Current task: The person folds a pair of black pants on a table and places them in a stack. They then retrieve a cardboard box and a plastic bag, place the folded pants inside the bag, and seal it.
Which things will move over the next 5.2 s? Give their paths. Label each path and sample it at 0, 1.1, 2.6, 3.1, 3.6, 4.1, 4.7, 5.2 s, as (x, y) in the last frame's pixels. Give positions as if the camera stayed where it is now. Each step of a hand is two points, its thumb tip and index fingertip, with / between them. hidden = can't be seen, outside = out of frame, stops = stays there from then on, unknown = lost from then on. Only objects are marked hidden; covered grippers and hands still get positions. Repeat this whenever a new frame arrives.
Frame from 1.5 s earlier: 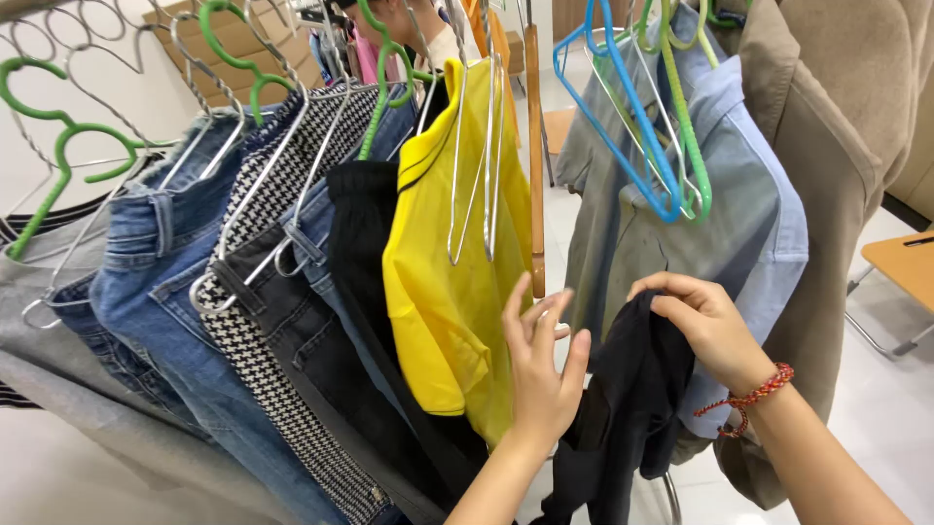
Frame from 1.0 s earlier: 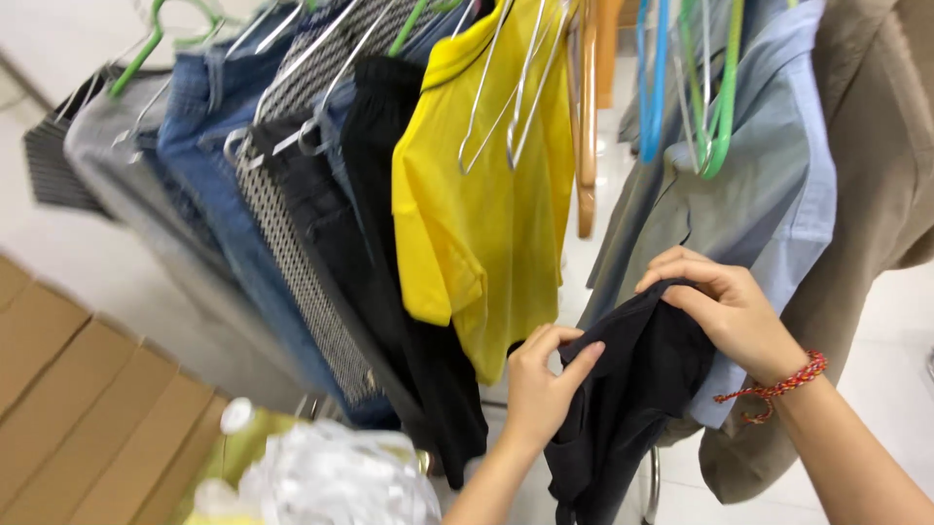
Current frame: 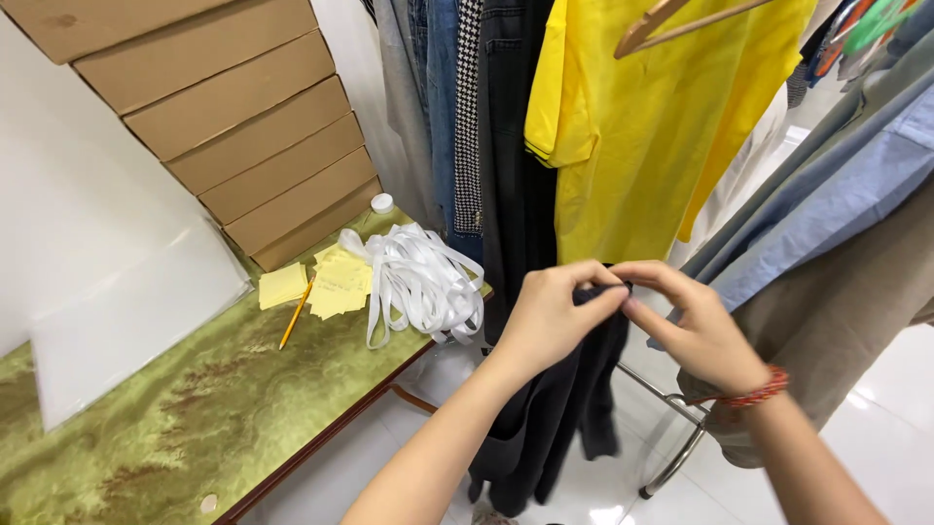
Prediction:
black long-sleeved garment: (562, 401) (633, 365) (569, 367) (565, 389) (579, 388) (595, 395) (603, 389) (604, 383)
left hand: (624, 292)/(624, 281) (591, 442)/(579, 399) (496, 298)/(501, 306) (561, 303)/(564, 304) (580, 298)/(582, 295) (600, 301)/(602, 304) (614, 325)/(609, 297) (613, 316)/(611, 301)
right hand: (626, 307)/(609, 271) (663, 234)/(648, 243) (656, 296)/(644, 302) (588, 326)/(575, 323) (619, 309)/(606, 286) (631, 307)/(645, 322) (624, 313)/(631, 314) (630, 323)/(635, 305)

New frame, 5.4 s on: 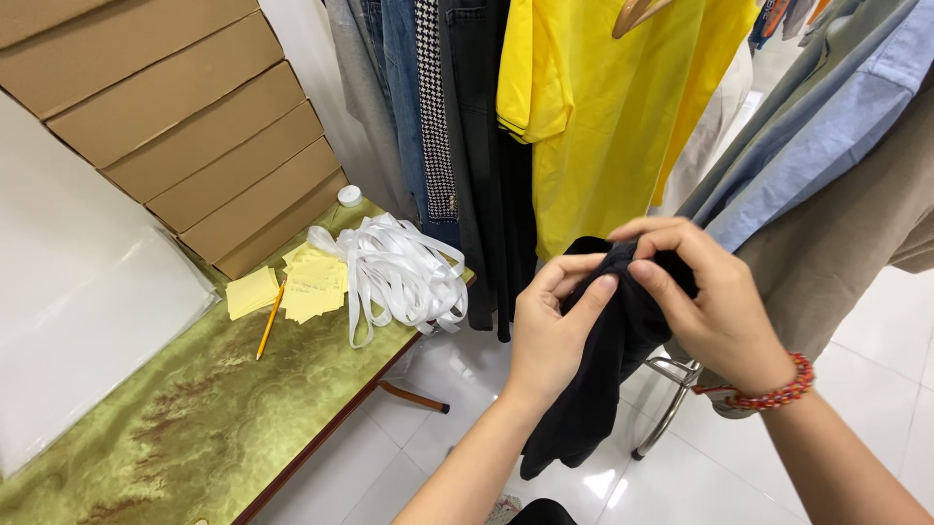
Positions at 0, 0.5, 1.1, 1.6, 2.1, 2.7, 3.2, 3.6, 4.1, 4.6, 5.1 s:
black long-sleeved garment: (606, 354) (605, 342) (620, 326) (620, 338) (626, 341) (643, 320) (654, 300) (659, 289) (667, 294) (697, 327) (708, 293)
left hand: (610, 279)/(608, 262) (572, 300)/(571, 271) (568, 325)/(563, 292) (592, 329)/(591, 305) (604, 339)/(610, 314) (614, 438)/(588, 429) (605, 446)/(578, 443) (557, 443)/(549, 441) (549, 462)/(551, 455) (621, 433)/(610, 424) (627, 469)/(612, 451)
right hand: (636, 263)/(637, 265) (650, 219)/(655, 214) (642, 214)/(646, 207) (656, 227)/(658, 224) (659, 230)/(662, 229) (701, 191)/(710, 194) (740, 126)/(749, 133) (784, 112)/(787, 121) (754, 140)/(750, 143) (781, 162)/(772, 171) (817, 116)/(822, 123)

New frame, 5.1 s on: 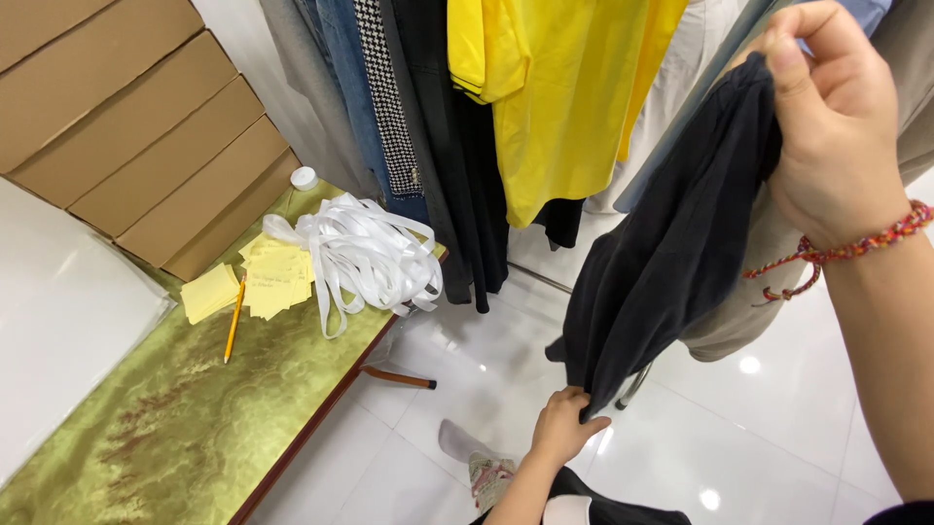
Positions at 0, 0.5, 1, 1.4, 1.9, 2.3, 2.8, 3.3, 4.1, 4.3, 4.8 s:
black long-sleeved garment: (671, 241) (649, 274) (519, 374) (393, 437) (281, 493) outside outside outside (56, 386) (77, 387) (8, 380)
left hand: (608, 420)/(592, 405) (491, 388)/(486, 375) (285, 491)/(285, 477) outside outside outside outside outside outside outside outside
right hand: (771, 37)/(776, 45) (797, 60)/(808, 68) (563, 316)/(540, 283) (445, 355)/(428, 342) (264, 394)/(251, 389) (129, 460)/(103, 468) outside outside (27, 305)/(15, 306) (60, 314)/(59, 311) outside

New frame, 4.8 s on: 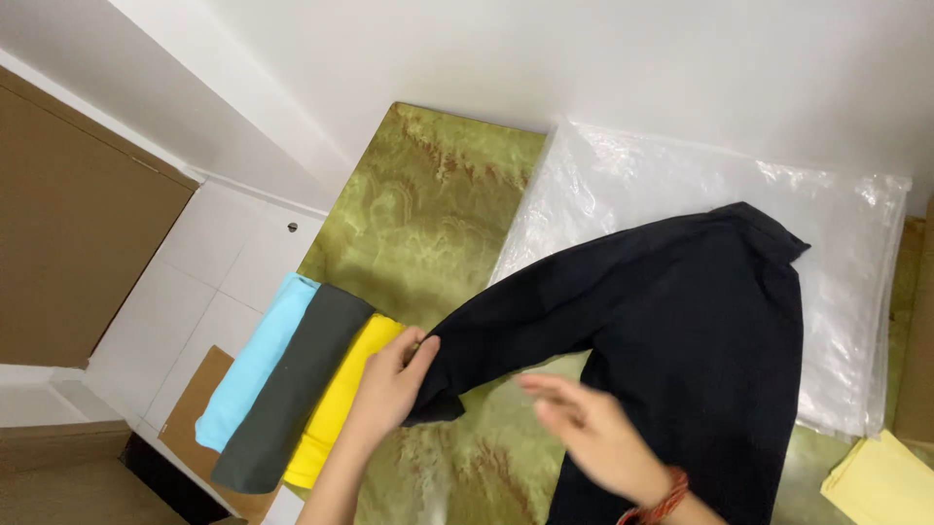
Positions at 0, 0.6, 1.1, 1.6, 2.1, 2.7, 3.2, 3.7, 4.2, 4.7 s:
black long-sleeved garment: (686, 357) (655, 410) (653, 450) (657, 423) (662, 389) (657, 419) (658, 463) (637, 471) (633, 467) (669, 421)
left hand: (436, 341)/(420, 364) (520, 379)/(510, 333) (551, 326)/(582, 301) (580, 320)/(590, 307) (563, 336)/(584, 295) (552, 324)/(580, 309) (662, 365)/(688, 370) (674, 371)/(683, 357) (640, 464)/(662, 429) (686, 334)/(659, 333)
right hand: (537, 408)/(519, 382) (614, 462)/(610, 417) outside (702, 474)/(714, 432) (673, 245)/(681, 261) (695, 464)/(694, 507) outside outside outside (743, 308)/(757, 271)

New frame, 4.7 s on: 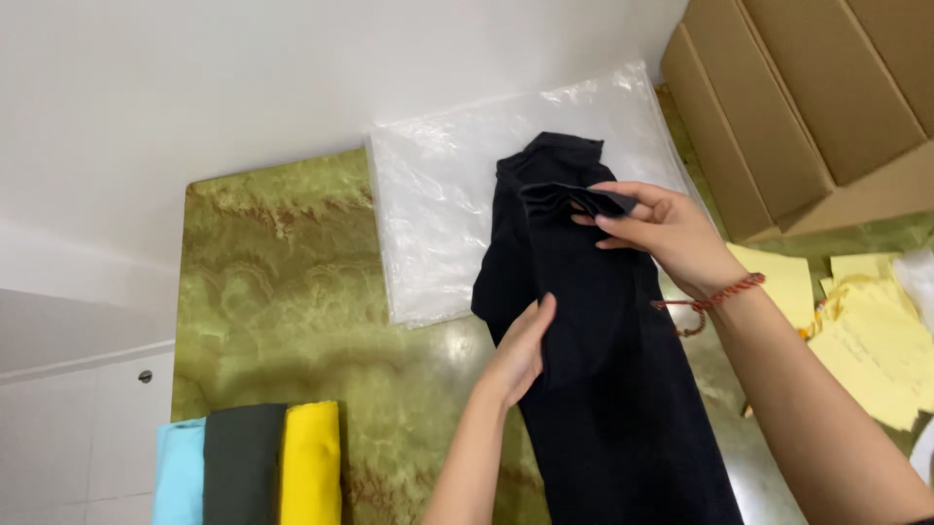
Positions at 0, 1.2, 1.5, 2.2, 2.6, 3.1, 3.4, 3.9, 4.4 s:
black long-sleeved garment: (598, 350) (573, 253) (574, 250) (579, 268) (575, 248) (577, 272) (575, 277) (579, 288) (591, 302)
left hand: (571, 271)/(551, 279) (512, 142)/(495, 154) (513, 154)/(516, 150) (516, 190)/(512, 177) (526, 181)/(491, 162) (512, 200)/(516, 177) (501, 217)/(516, 207) (523, 223)/(518, 197) (537, 262)/(542, 254)
right hand: (598, 225)/(591, 190) (579, 136)/(584, 117) (598, 143)/(596, 133) (614, 166)/(608, 162) (553, 170)/(576, 105) (595, 183)/(592, 166) (617, 214)/(601, 207) (597, 210)/(598, 190) (629, 252)/(618, 239)

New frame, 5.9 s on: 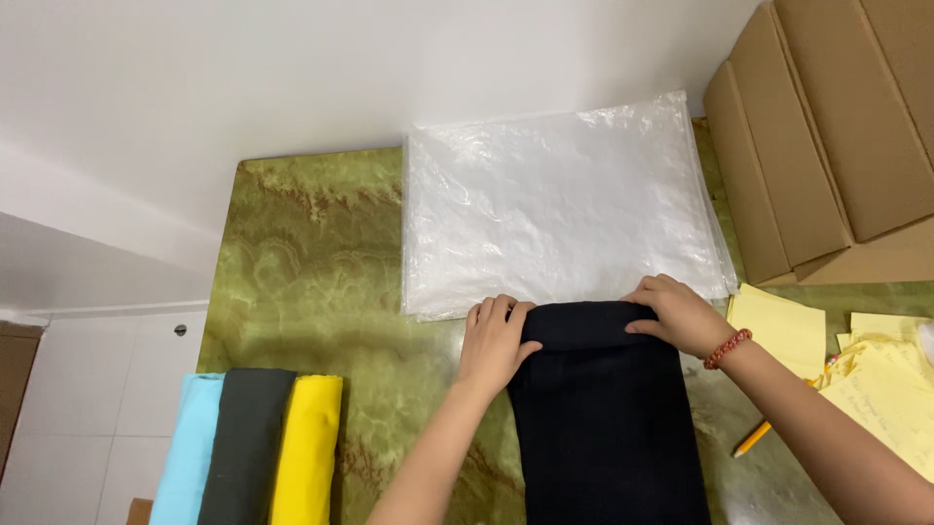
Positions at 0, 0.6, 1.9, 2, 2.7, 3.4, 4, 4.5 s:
black long-sleeved garment: (606, 405) (612, 455) outside outside outside outside outside outside
left hand: (534, 346)/(529, 308) (536, 396)/(525, 357) (551, 495)/(545, 443) (556, 510)/(552, 461) (541, 507)/(534, 463) outside/(574, 452) outside outside/(575, 496)
right hand: (628, 329)/(628, 309) (644, 389)/(655, 349) (632, 485)/(641, 423) (640, 501)/(641, 439) outside/(656, 490) (667, 503)/(713, 431) (686, 511)/(680, 451) outside/(654, 475)

